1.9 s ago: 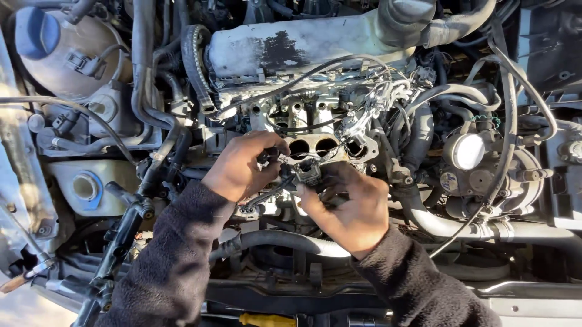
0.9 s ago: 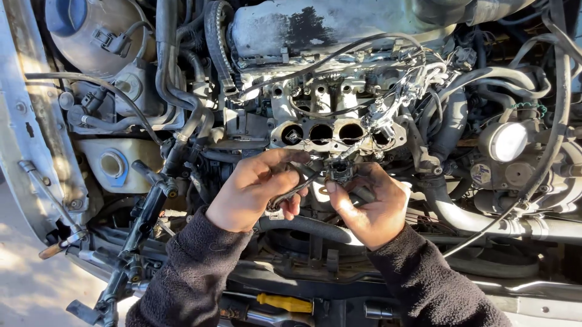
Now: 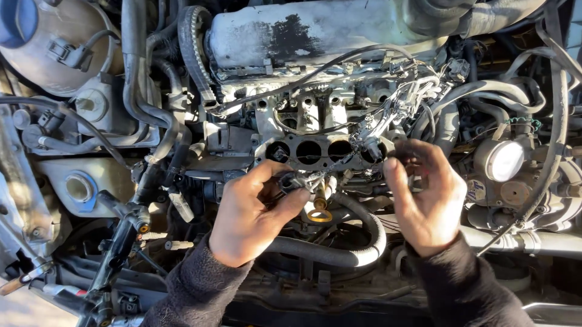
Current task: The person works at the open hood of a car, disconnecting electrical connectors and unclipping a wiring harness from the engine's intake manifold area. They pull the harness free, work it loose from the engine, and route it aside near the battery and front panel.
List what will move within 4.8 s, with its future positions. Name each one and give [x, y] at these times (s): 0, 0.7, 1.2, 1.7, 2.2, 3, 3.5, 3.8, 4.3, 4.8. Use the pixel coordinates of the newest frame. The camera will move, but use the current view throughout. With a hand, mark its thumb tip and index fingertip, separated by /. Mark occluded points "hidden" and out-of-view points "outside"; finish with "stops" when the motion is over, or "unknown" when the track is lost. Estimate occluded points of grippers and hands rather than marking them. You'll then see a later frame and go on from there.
wiring harness with plastic connectors: [350, 159] [367, 147] [368, 144] [365, 143] [365, 144] [373, 146] [373, 147] [374, 148] [376, 149] [372, 137]
left hand: [304, 200]/[297, 182] [332, 207]/[311, 168] [351, 152]/[345, 148] [347, 153]/[344, 148] [346, 154]/[343, 150] [349, 136]/[347, 135] [333, 142]/[324, 140] [339, 142]/[329, 145] [336, 144]/[333, 145] [327, 128]/[323, 126]
right hand: [390, 163]/[398, 146] [379, 156]/[371, 155] [377, 158]/[371, 161] [380, 161]/[373, 148] [376, 156]/[369, 151] [380, 163]/[371, 153] [376, 163]/[379, 171] [380, 166]/[385, 176] [380, 167]/[384, 177] [392, 146]/[387, 165]

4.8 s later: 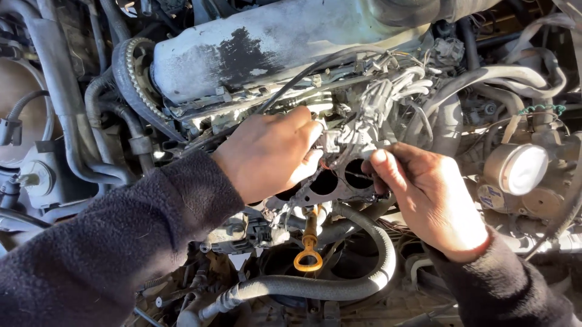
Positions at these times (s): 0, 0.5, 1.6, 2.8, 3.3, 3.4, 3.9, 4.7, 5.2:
wiring harness with plastic connectors: [353, 147] [341, 142] [346, 148] [349, 168] [344, 166] [343, 168] [319, 163] [334, 140] [332, 137]
left hand: [301, 143]/[297, 140] [304, 138]/[299, 123] [312, 141]/[311, 119] [389, 249]/[362, 224] [382, 260]/[346, 231] [375, 274]/[337, 223] [254, 221]/[252, 183] [272, 151]/[260, 120] [277, 126]/[293, 108]
right hand: [376, 158]/[375, 178] [359, 187]/[361, 186] [370, 171]/[358, 174] [376, 153]/[356, 160] [371, 149]/[346, 154] [371, 156]/[348, 153] [365, 155]/[361, 141] [351, 131]/[366, 113] [352, 127]/[366, 112]

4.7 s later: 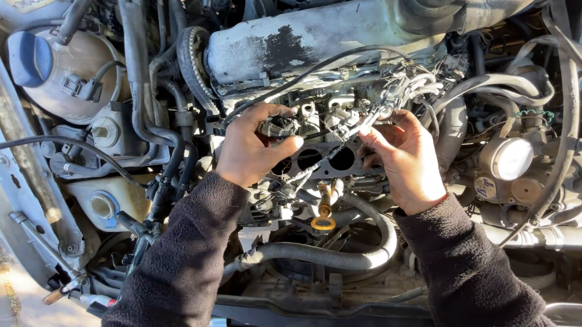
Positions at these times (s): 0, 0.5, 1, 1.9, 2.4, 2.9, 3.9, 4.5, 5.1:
wiring harness with plastic connectors: [350, 134] [349, 132] [353, 132] [372, 112] [367, 101] [370, 98] [387, 104] [386, 105] [382, 108]
left hand: [297, 140]/[289, 113] [302, 120]/[317, 105] [311, 117]/[325, 102] [379, 123]/[379, 76] [374, 84]/[378, 58] [366, 93]/[387, 42] [382, 125]/[362, 103] [383, 124]/[360, 111] [378, 127]/[358, 118]
right hand: [366, 128]/[379, 114] [367, 124]/[380, 113] [360, 126]/[374, 111] [367, 122]/[373, 114] [359, 123]/[368, 115] [356, 122]/[365, 117] [406, 94]/[395, 90] [405, 94]/[393, 90] [394, 97]/[386, 100]

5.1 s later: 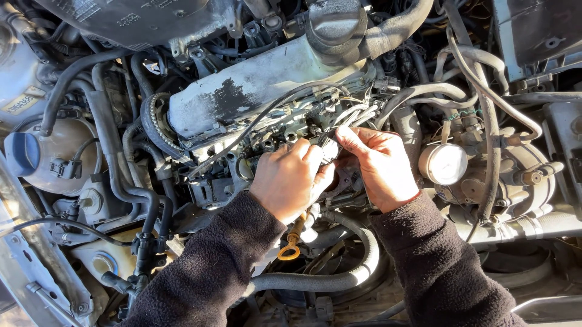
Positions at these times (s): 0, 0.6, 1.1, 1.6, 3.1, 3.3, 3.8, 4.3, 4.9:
wiring harness with plastic connectors: [329, 145] [329, 144] [328, 145] [337, 149] [322, 145] [318, 145] [311, 144] [307, 153] [304, 149]
left hand: [329, 163]/[312, 157] [331, 164]/[312, 157] [328, 164]/[313, 160] [330, 180]/[320, 161] [318, 163]/[311, 114] [309, 156]/[305, 110] [290, 155]/[285, 155] [282, 134]/[279, 135] [280, 129]/[282, 127]
right hand: [336, 135]/[331, 138] [338, 135]/[333, 134] [339, 132]/[335, 139] [346, 122]/[340, 137] [337, 135]/[337, 129] [339, 136]/[336, 130] [318, 143]/[336, 140] [318, 147]/[338, 137] [333, 150]/[333, 137]

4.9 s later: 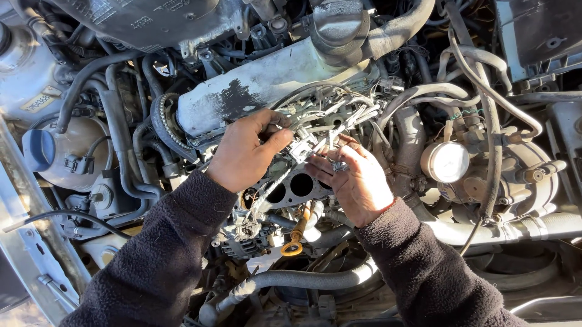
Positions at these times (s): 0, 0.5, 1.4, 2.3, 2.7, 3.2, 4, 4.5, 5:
wiring harness with plastic connectors: [307, 148] [307, 153] [307, 160] [308, 158] [311, 159] [314, 161] [318, 170] stops
left hand: [285, 127]/[287, 127] [282, 126]/[283, 127] [306, 129]/[296, 123] [284, 167]/[304, 135] [292, 145]/[304, 127] [274, 143]/[307, 140] [276, 162]/[269, 173] [265, 159]/[282, 171] [263, 161]/[295, 165]
right hand: [335, 150]/[336, 137] [337, 154]/[334, 142] [329, 157]/[327, 138] [337, 152]/[334, 139] [333, 155]/[331, 143] [339, 147]/[333, 134] [308, 178]/[316, 151] [313, 179]/[315, 170] [320, 180]/[317, 164]

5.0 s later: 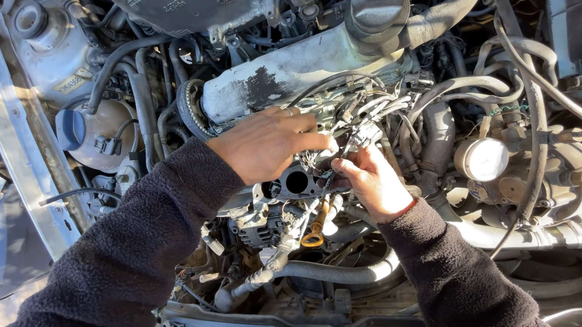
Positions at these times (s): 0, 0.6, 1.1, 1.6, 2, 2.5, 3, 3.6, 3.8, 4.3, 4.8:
wiring harness with plastic connectors: [338, 158] [336, 158] [336, 158] [330, 161] [331, 158] [341, 162] [359, 168] [390, 169] [404, 172] [413, 178] [414, 188]
left hand: [283, 144]/[316, 149] [303, 132]/[311, 143] [299, 153]/[294, 136] [313, 180]/[288, 130] [316, 172]/[286, 127] [337, 192]/[329, 177] [314, 184]/[308, 157] [305, 136]/[308, 132] [314, 121]/[309, 120] [319, 66]/[315, 67] [310, 68]/[312, 64]
right hand: [339, 168]/[337, 152] [340, 164]/[337, 144] [347, 159]/[344, 152] [329, 169]/[332, 166] [342, 153]/[332, 154] [344, 171]/[344, 158] [363, 185]/[352, 161] [400, 187]/[389, 164] [410, 187]/[401, 166] [420, 196]/[403, 175] [423, 196]/[409, 178]

